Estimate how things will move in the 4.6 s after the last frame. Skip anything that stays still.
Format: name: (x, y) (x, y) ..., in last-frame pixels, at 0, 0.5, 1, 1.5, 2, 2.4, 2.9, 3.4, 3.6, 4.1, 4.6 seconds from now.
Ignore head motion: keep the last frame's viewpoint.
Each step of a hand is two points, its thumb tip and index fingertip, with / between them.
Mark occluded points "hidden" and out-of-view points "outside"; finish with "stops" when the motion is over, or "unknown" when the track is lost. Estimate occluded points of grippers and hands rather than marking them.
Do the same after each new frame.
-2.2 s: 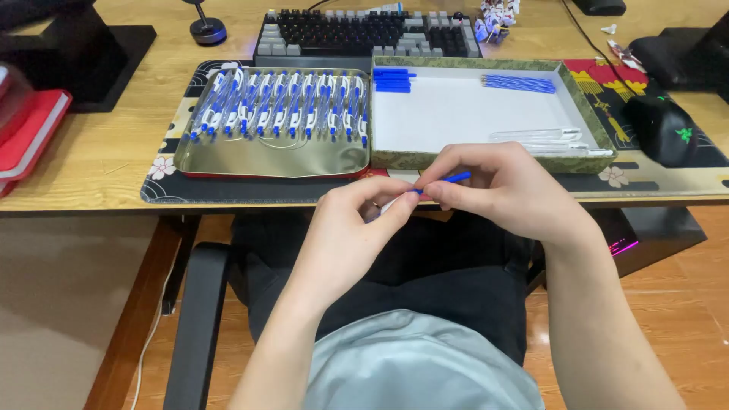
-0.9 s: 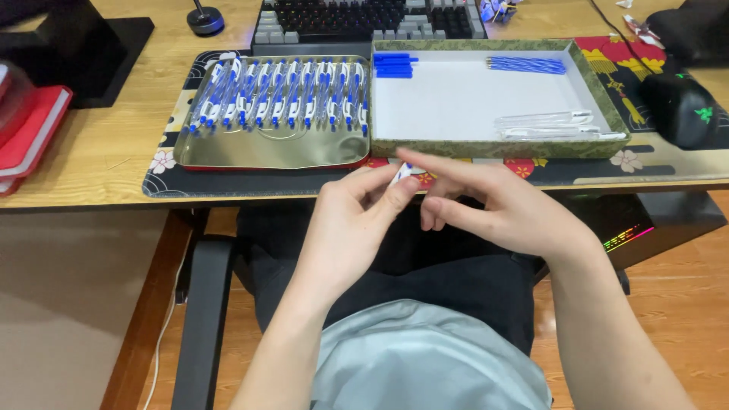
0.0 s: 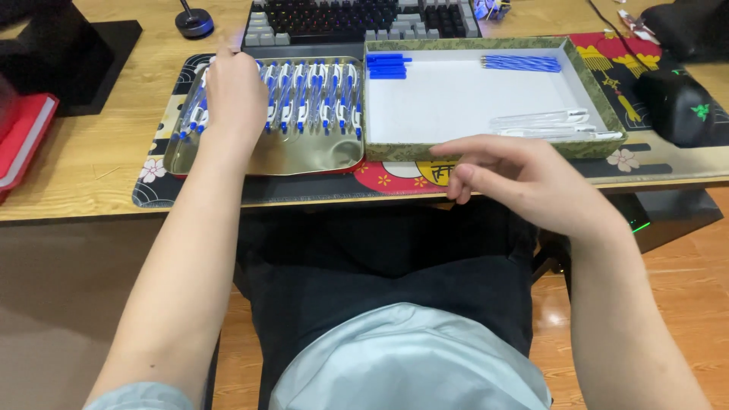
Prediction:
clear pen barrel with white clip: hidden hidden (515, 131) (537, 85) (373, 135) (369, 162) (392, 176) (369, 185) (375, 191) (361, 187) (334, 197)
small metal spring: hidden hidden hidden hidden hidden hidden hidden hidden hidden (396, 116) (368, 161)
left hand: (245, 82)/(249, 91) (250, 90)/(258, 90) (263, 80)/(265, 85) (273, 71)/(266, 71) (381, 109)/(401, 127) (372, 175)/(384, 158) (392, 185)/(404, 175) (379, 193)/(390, 158) (385, 200)/(401, 167) (374, 190)/(387, 160) (361, 170)/(366, 169)
right hand: (460, 173)/(432, 154) (527, 110)/(514, 111) (514, 136)/(508, 135) (517, 82)/(521, 83) (399, 84)/(398, 91) (397, 139)/(376, 148) (381, 140)/(384, 146) (380, 139)/(382, 145) (384, 139)/(387, 145) (413, 117)/(405, 122) (385, 160)/(378, 163)

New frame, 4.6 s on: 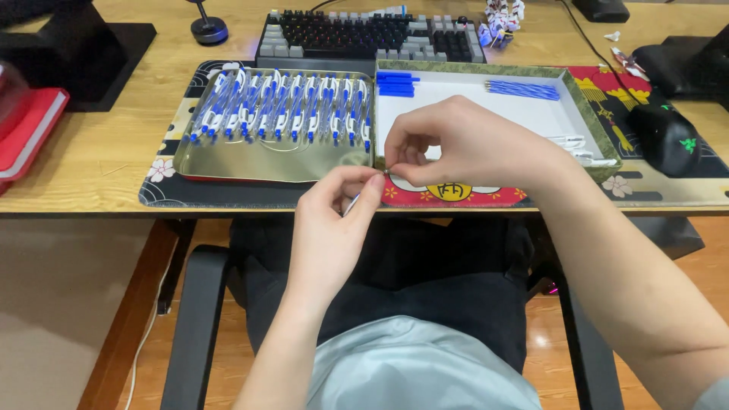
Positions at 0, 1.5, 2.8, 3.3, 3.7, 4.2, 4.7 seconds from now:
clear pen barrel with white clip: (352, 205) (371, 209) (351, 205) (373, 210) (370, 208) (362, 205) (354, 199)
thin blue ink refill: hidden (498, 104) (400, 180) hidden hidden hidden hidden
blue pen plunger: hidden hidden hidden hidden (389, 92) (406, 128) (408, 153)
left hand: (380, 180)/(383, 179) (399, 191)/(405, 189) (382, 190)/(386, 188) (403, 198)/(402, 200) (400, 194)/(399, 189) (393, 193)/(394, 184) (383, 184)/(387, 182)
right hand: (403, 172)/(396, 174) (505, 107)/(499, 105) (419, 169)/(412, 172) (372, 102)/(369, 99) (387, 120)/(388, 101) (407, 131)/(413, 133) (386, 176)/(381, 174)

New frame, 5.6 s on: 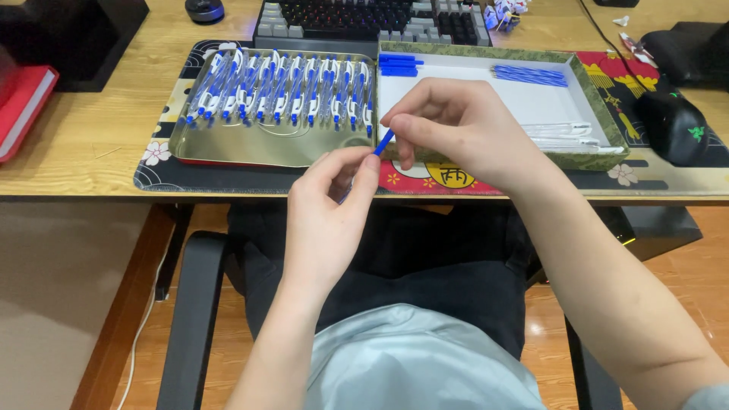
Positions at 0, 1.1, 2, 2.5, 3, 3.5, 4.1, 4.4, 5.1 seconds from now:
clear pen barrel with white clip: (346, 194) (291, 99) (271, 84) hidden hidden hidden hidden hidden hidden
blue pen plunger: (384, 142) (301, 89) hidden hidden hidden hidden hidden hidden hidden
clear pen barrel with white clip: hidden hidden hidden (528, 132) (532, 98) (370, 85) (362, 125) (360, 121) (321, 133)
left hand: (374, 162)/(382, 158) (301, 72)/(305, 76) (289, 82)/(294, 62) (275, 110)/(285, 85) (304, 93)/(307, 67) (355, 110)/(370, 99) (343, 156)/(360, 124) (345, 156)/(359, 122) (300, 125)/(318, 108)
right hand: (393, 126)/(390, 128) (462, 142)/(431, 134) (508, 126)/(490, 129) (513, 133)/(511, 133) (511, 105)/(510, 102) (407, 116)/(396, 101) (391, 137)/(384, 143) (392, 136)/(394, 144) (390, 124)/(391, 132)

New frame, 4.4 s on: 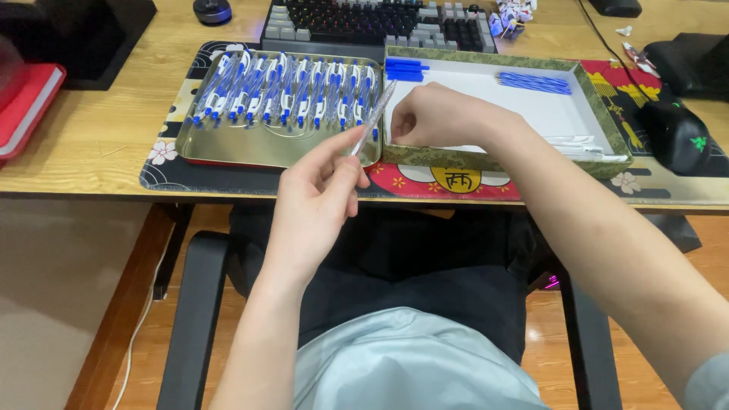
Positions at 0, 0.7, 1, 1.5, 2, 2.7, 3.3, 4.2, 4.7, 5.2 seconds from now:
clear pen barrel with white clip: (370, 125) (332, 137) (335, 171) (338, 173) (339, 183) hidden hidden (352, 187) (363, 194) (339, 179)
thin blue ink refill: hidden hidden hidden hidden hidden hidden (508, 91) (405, 163) (405, 170) hidden
small metal spring: hidden hidden (401, 116) (373, 152) (378, 150) hidden hidden hidden hidden hidden
left hand: (355, 160)/(369, 127) (313, 129)/(330, 112) (343, 146)/(319, 93) (364, 153)/(375, 149) (374, 159)/(387, 160) (367, 152)/(374, 144) (368, 155)/(377, 150) (384, 170)/(387, 172) (396, 180)/(398, 173) (369, 162)/(373, 166)
right hand: (398, 141)/(400, 148) (398, 129)/(398, 136) (402, 115)/(403, 121) (379, 152)/(367, 147) (384, 153)/(366, 129) (487, 108)/(515, 123) (514, 94)/(519, 97) (425, 158)/(422, 166) (399, 156)/(404, 170) (494, 45)/(488, 46)

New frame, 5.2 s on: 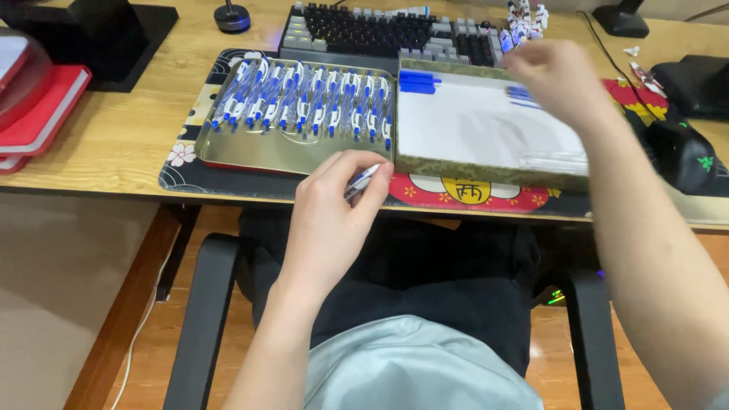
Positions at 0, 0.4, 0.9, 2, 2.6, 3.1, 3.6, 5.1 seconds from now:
clear pen barrel with white clip: (355, 186) (368, 188) (370, 190) (375, 194) (390, 201) (384, 204) (390, 204) (393, 195)
blue pen plunger: hidden hidden hidden hidden hidden (409, 90) (443, 120) (429, 162)
black computer mouse: (682, 155) (677, 146) (669, 148) (684, 151) stops
left hand: (386, 170)/(388, 174) (397, 176)/(399, 180) (398, 177)/(402, 182) (405, 181)/(408, 184) (422, 192)/(421, 188) (417, 195)/(416, 195) (421, 197)/(423, 193) (419, 180)/(420, 176)
right hand: (506, 62)/(500, 62) (638, 135)/(666, 109) (641, 144)/(654, 118) (659, 139)/(684, 120) (512, 81)/(497, 78) (419, 103)/(412, 102) (452, 123)/(451, 125) (443, 145)/(441, 149)

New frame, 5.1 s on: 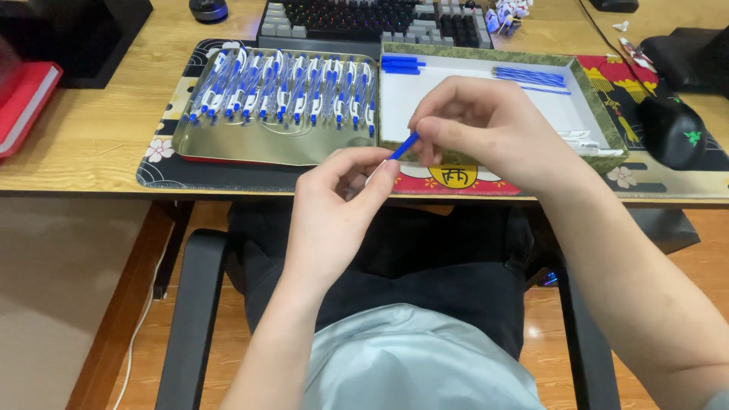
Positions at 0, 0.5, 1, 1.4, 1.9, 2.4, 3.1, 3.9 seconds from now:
clear pen barrel with white clip: (370, 182) (373, 186) (395, 177) (302, 74) hidden hidden hidden hidden
blue pen plunger: (404, 146) (400, 160) (410, 162) hidden hidden hidden hidden hidden
clear pen barrel with white clip: hidden hidden hidden hidden hidden (545, 139) (484, 66) (487, 160)
left hand: (395, 166)/(397, 161) (402, 170)/(405, 163) (412, 182)/(417, 165) (310, 72)/(330, 73) (285, 57)/(305, 44) (301, 63)/(299, 65) (460, 91)/(467, 111) (441, 199)/(464, 200)
right hand: (418, 128)/(417, 132) (410, 159)/(414, 162) (441, 161)/(417, 141) (465, 150)/(444, 132) (526, 122)/(512, 117) (537, 137)/(535, 137) (510, 53)/(494, 65) (411, 140)/(410, 146)

